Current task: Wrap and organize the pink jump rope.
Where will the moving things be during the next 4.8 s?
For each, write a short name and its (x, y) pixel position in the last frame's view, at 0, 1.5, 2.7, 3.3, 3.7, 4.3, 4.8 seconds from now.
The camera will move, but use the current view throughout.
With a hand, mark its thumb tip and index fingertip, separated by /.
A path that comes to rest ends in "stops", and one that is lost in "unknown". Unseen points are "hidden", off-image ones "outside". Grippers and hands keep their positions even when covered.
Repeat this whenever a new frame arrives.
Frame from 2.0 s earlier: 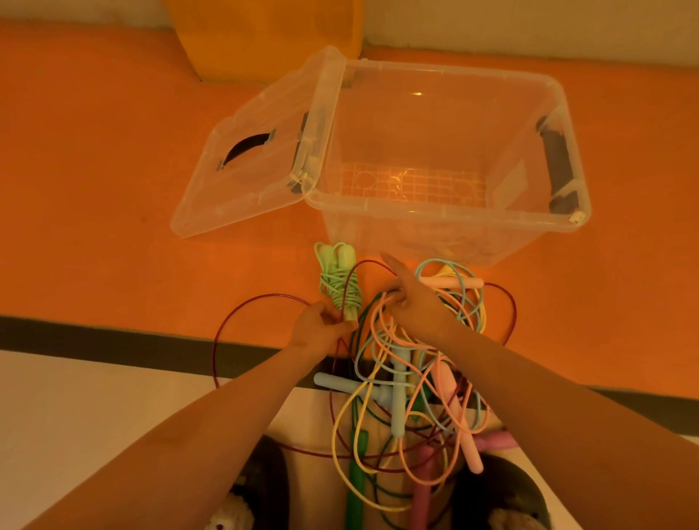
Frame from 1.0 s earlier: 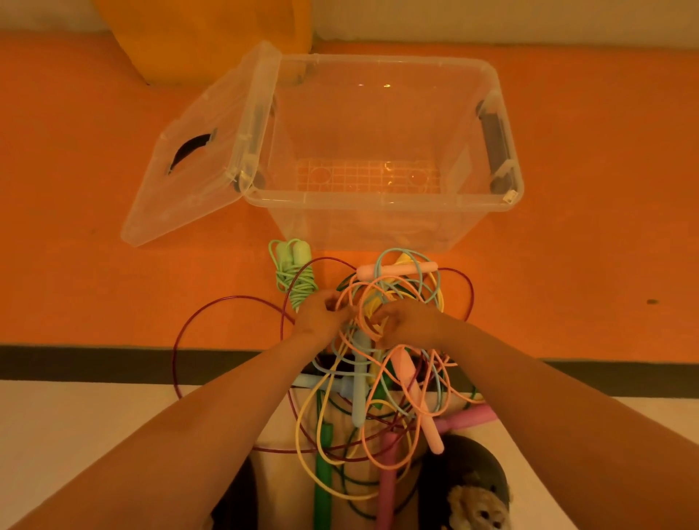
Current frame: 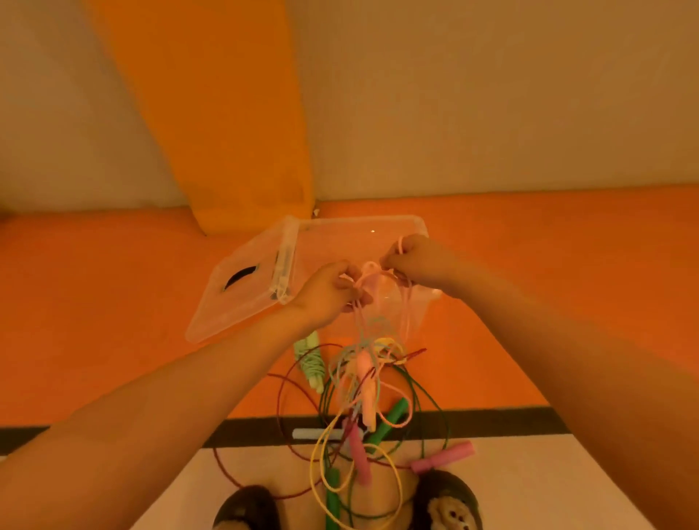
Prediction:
pink jump rope: (374, 328) (337, 318) (413, 202) (409, 219) (418, 212) (408, 242) (391, 266)
dark red jump rope with magenta handles: (355, 443) (323, 475) (369, 405) (334, 407) (333, 411) (322, 414) (342, 396)
light blue jump rope: (347, 404) (303, 437) (358, 420) (354, 420) (357, 418) (355, 414) (355, 406)
yellow jump rope: (355, 432) (307, 468) (372, 417) stops
left hand: (353, 296)/(357, 287) (353, 213)/(353, 194) (376, 312)/(352, 248) (345, 299)/(344, 270) (339, 273)/(342, 280) (345, 268)/(350, 275) (327, 248)/(328, 248)
right hand: (382, 263)/(388, 275) (320, 241)/(320, 237) (418, 107)/(430, 110) (417, 133)/(422, 133) (434, 124)/(436, 123) (399, 167)/(408, 162) (374, 215)/(382, 252)

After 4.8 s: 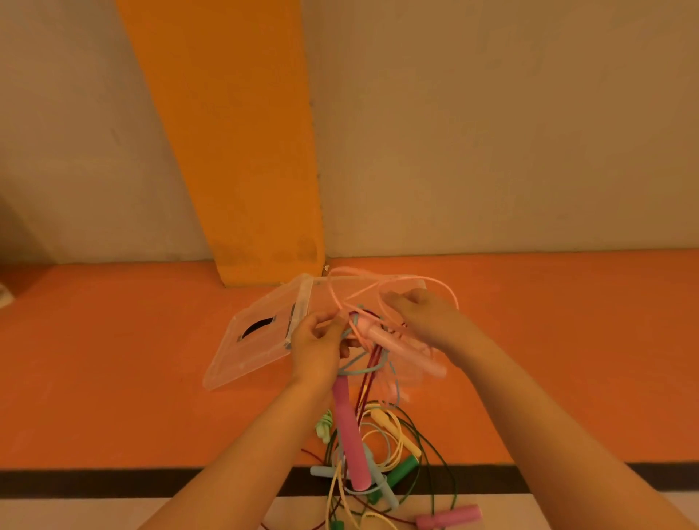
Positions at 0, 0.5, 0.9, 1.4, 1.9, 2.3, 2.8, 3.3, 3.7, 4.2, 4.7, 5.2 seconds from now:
pink jump rope: (393, 326) (370, 315) (367, 309) (366, 317) (393, 324) (385, 312) (377, 311) (371, 323) (381, 327) (367, 328) (345, 339) (364, 346)
dark red jump rope with magenta handles: (353, 435) (361, 424) (353, 414) (365, 400) (345, 398) (369, 435) (361, 439) (344, 452) (331, 480) stops
light blue jump rope: (364, 443) (359, 446) (354, 443) (351, 445) (369, 419) (370, 440) (366, 441) (367, 442) (353, 469) stops
left hand: (344, 311)/(345, 311) (374, 320)/(365, 300) (376, 335)/(367, 293) (349, 300)/(351, 311) (312, 302)/(319, 296) (378, 317)/(361, 282) (365, 291)/(373, 282) (347, 295)/(342, 302) (338, 319)/(341, 302) (352, 306)/(348, 321) (344, 291)/(350, 293) (363, 325)/(370, 347)
right hand: (380, 288)/(386, 315) (368, 324)/(367, 313) (378, 304)/(372, 287) (378, 312)/(373, 310) (409, 312)/(406, 301) (396, 296)/(397, 287) (375, 304)/(380, 286) (379, 311)/(373, 287) (412, 262)/(408, 251) (393, 276)/(397, 247) (368, 305)/(362, 338) (379, 261)/(365, 285)

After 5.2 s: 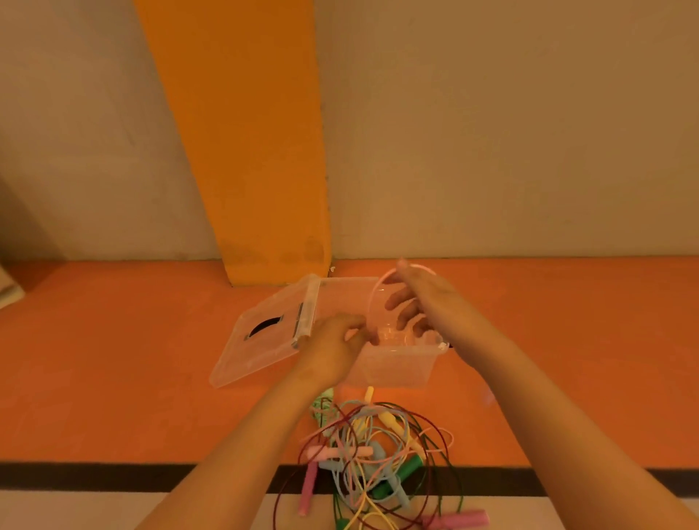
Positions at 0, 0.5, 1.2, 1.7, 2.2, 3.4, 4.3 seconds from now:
pink jump rope: (377, 344) (346, 362) (367, 384) (363, 390) (372, 371) (350, 389) (373, 384)
left hand: (375, 325)/(382, 346) (378, 308)/(383, 289) (381, 302)/(387, 288) (376, 309)/(390, 320) (379, 362)/(387, 366) (396, 319)/(391, 305) (387, 362)/(397, 370)
right hand: (394, 262)/(379, 285) (362, 323)/(355, 343) (376, 343)/(372, 366) (370, 350)/(362, 335) (403, 263)/(385, 270) (360, 314)/(344, 329) (383, 273)/(359, 292)

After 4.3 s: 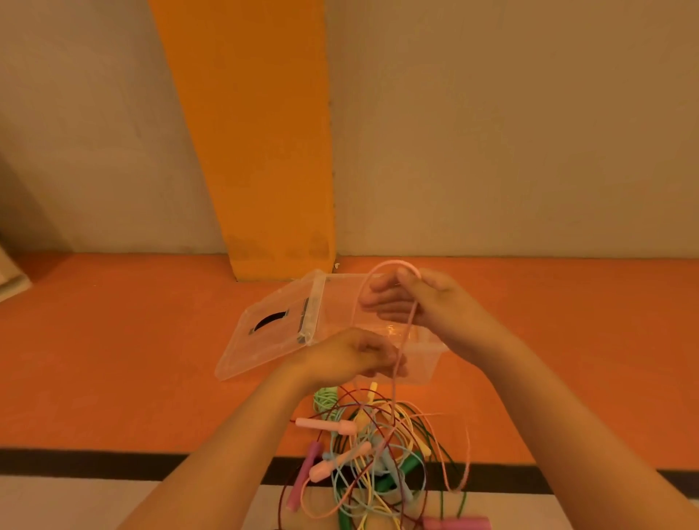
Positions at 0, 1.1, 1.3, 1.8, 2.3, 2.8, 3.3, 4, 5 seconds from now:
pink jump rope: (382, 377) (367, 389) (371, 390) (382, 394) (403, 270) (388, 272) (363, 282) (396, 301) (415, 252)
dark red jump rope with magenta handles: (349, 470) (349, 470) (349, 470) (349, 470) (326, 468) (321, 460) (318, 460) (310, 462) (368, 478)
light blue jump rope: (374, 463) (374, 463) (374, 463) (374, 463) (379, 482) (366, 477) (354, 469) (359, 451) (369, 486)
left hand: (396, 356)/(405, 364) (383, 296)/(377, 303) (393, 316)/(382, 279) (389, 305)/(403, 304) (430, 66)/(449, 58) (380, 73)/(394, 71) (391, 269)/(399, 263) (415, 172)/(424, 183) (404, 322)/(399, 290)
right hand: (394, 268)/(370, 286) (364, 310)/(350, 314) (369, 288)/(358, 293) (388, 262)/(382, 266) (382, 283)/(378, 256) (381, 304)/(370, 313) (405, 93)/(394, 114) (382, 298)/(371, 320) (457, 95)/(428, 122)

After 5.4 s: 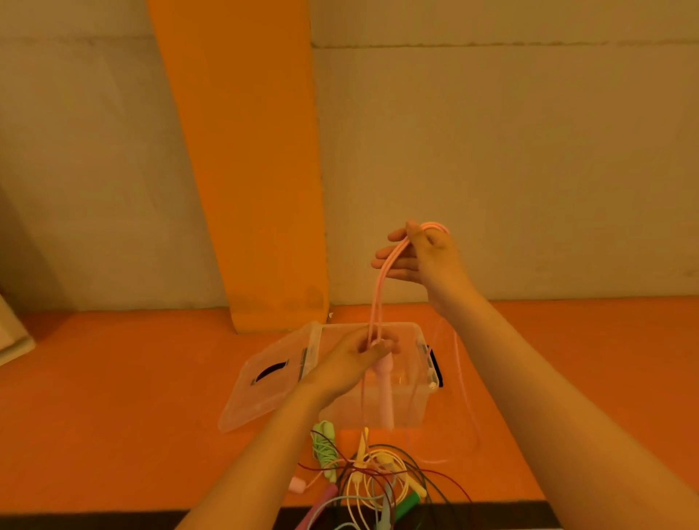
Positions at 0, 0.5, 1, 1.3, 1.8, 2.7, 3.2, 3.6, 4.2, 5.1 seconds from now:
pink jump rope: (388, 333) (373, 376) (376, 368) (400, 357) (382, 372) (386, 376) (409, 371) (416, 366) (401, 371) (389, 365)
left hand: (387, 336)/(397, 337) (361, 327)/(376, 329) (367, 318)/(385, 323) (404, 373)/(405, 348) (355, 323)/(367, 333) (359, 313)/(372, 319) (389, 368)/(393, 372) (401, 377)/(402, 348) (402, 340)/(404, 320) (388, 324)/(399, 328)
right hand: (409, 221)/(392, 240) (354, 368)/(348, 355) (354, 368)/(350, 365) (384, 336)/(383, 338) (362, 370)/(356, 373) (365, 366)/(364, 368) (393, 330)/(388, 336) (397, 340)/(397, 343) (385, 358)/(384, 362) (380, 342)/(379, 335)

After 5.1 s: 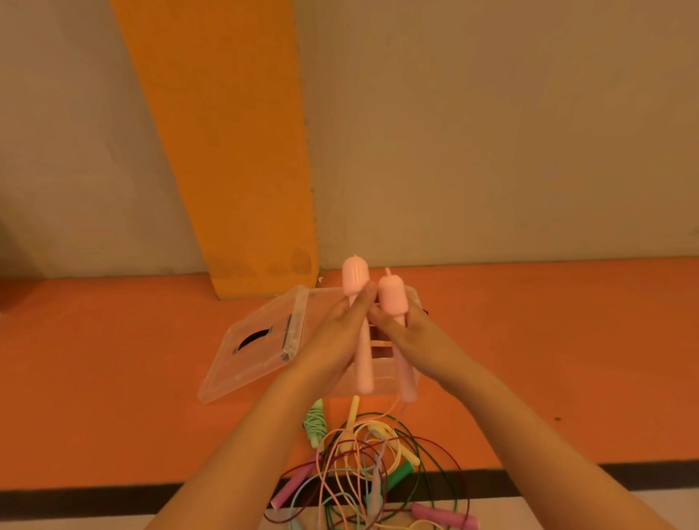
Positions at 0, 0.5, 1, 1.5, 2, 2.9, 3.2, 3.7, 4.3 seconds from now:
pink jump rope: (378, 333) (366, 328) (369, 343) (387, 327) (388, 314) (348, 308) (337, 304) (358, 313) (390, 346)
left hand: (377, 281)/(391, 287) (397, 313)/(402, 299) (406, 342)/(410, 339) (400, 341)/(409, 338) (406, 316)/(409, 323) (374, 322)/(364, 327) (362, 317)/(353, 311) (380, 327)/(361, 332) (395, 372)/(377, 378)
right hand: (367, 305)/(366, 296) (378, 278)/(386, 278) (375, 292)/(367, 274) (406, 262)/(405, 263) (403, 261)/(400, 246) (360, 321)/(355, 351) (363, 333)/(373, 346) (384, 303)/(376, 299) (376, 325)/(394, 304)

